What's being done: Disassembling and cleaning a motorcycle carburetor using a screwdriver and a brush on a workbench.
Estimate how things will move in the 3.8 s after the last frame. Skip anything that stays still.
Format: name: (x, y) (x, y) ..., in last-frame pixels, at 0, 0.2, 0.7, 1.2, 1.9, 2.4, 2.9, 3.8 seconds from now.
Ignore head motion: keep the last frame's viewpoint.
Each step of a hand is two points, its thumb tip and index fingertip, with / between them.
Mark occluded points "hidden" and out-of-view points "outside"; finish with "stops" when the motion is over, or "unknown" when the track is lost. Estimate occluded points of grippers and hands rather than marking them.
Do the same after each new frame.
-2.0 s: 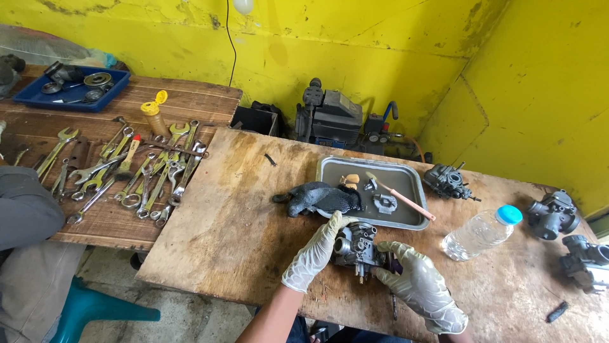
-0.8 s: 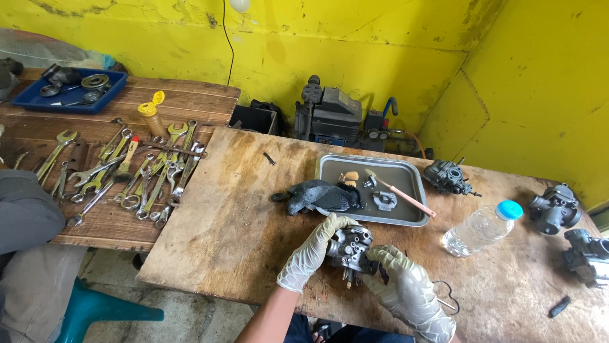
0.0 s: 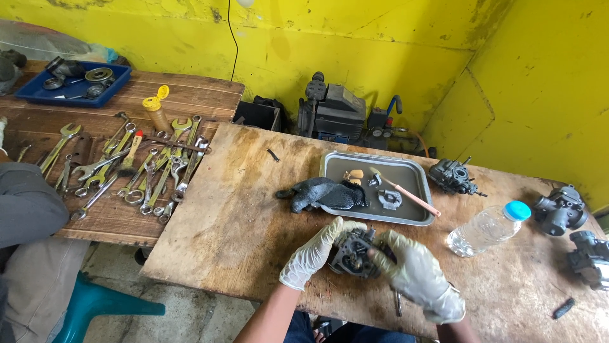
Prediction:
grey metal carburetor body: (354, 253) (354, 256) (355, 254) (353, 253) (346, 244) (346, 242) (349, 243) (343, 250)
purple and red screwdriver: hidden hidden hidden hidden hidden (428, 272) (473, 275) hidden
left hand: (339, 223)/(357, 220) (333, 223)/(354, 217) (335, 213)/(363, 225) (309, 207)/(348, 212) (317, 209)/(348, 212) (332, 218)/(342, 208) (356, 241)/(347, 220) (326, 222)/(345, 220)
right hand: (370, 250)/(374, 251) (368, 242)/(374, 252) (367, 234)/(372, 249) (368, 234)/(365, 240) (390, 235)/(385, 210) (424, 239)/(417, 230) (510, 272)/(510, 271) (352, 282)/(357, 231)

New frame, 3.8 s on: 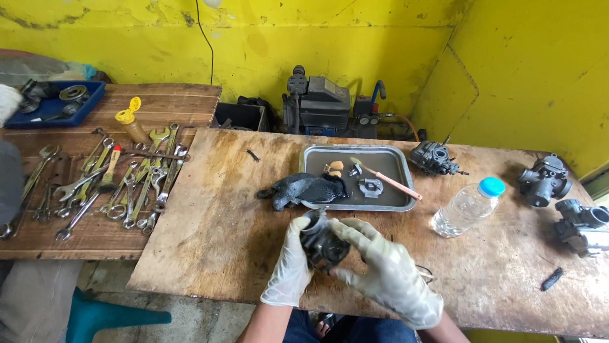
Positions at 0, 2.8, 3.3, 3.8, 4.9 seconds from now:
grey metal carburetor body: (324, 244) (340, 250) stops
left hand: (305, 217)/(325, 213) (326, 224)/(327, 229) stops

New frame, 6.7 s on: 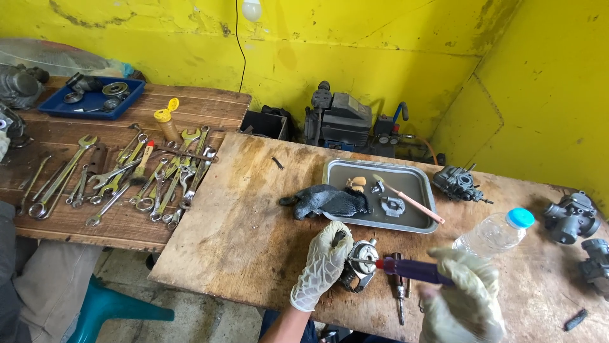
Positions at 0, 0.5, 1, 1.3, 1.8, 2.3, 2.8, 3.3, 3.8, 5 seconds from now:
purple and red screwdriver: hidden hidden (430, 256) (440, 245) (419, 218) (373, 170) (369, 182) (365, 172) (357, 185) (361, 194)
left hand: (348, 236)/(348, 243) (349, 235)/(347, 243) (349, 235)/(348, 242) (348, 237)/(348, 243) (347, 237)/(350, 241) (347, 238)/(346, 242) (347, 239)/(349, 241) (347, 239)/(348, 241) (347, 240)/(348, 242) (347, 240)/(313, 199)

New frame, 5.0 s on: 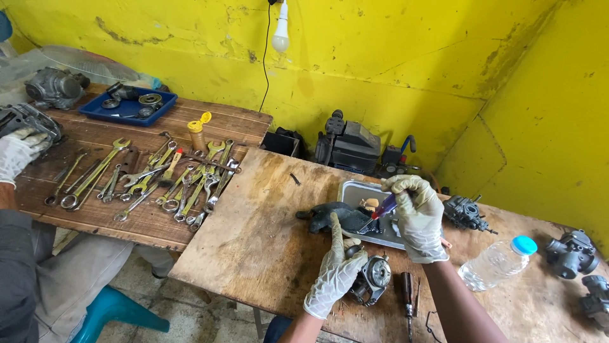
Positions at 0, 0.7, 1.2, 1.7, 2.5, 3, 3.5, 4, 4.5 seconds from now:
purple and red screwdriver: (383, 209) (383, 218) (388, 219) (392, 220) (390, 223) (396, 221) (400, 221) (400, 222) hidden
left hand: (362, 254)/(332, 213) (365, 255)/(362, 231) (365, 259)/(355, 225) (364, 256)/(365, 241) (366, 259)/(367, 237) (366, 254)/(368, 244) (368, 247)/(372, 249) (364, 245)/(370, 248) (358, 242)/(368, 253)
right hand: (398, 188)/(395, 189) (397, 202)/(395, 203) (404, 200)/(403, 201) (409, 203)/(407, 201) (406, 204)/(405, 203) (416, 197)/(416, 199) (422, 199)/(423, 201) (422, 205)/(423, 206) (373, 233)/(364, 230)

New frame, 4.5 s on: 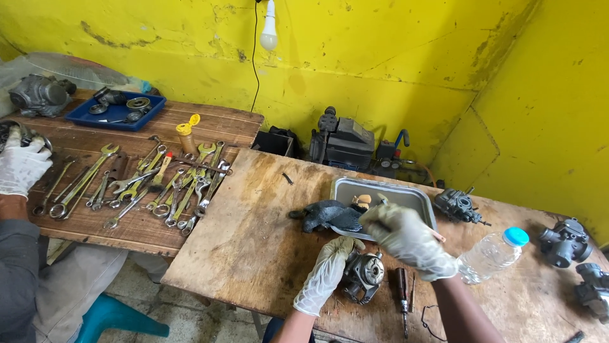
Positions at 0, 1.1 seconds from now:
left hand: (351, 239)/(361, 250) (338, 233)/(364, 241)
right hand: (365, 230)/(356, 227) (360, 197)/(364, 203)

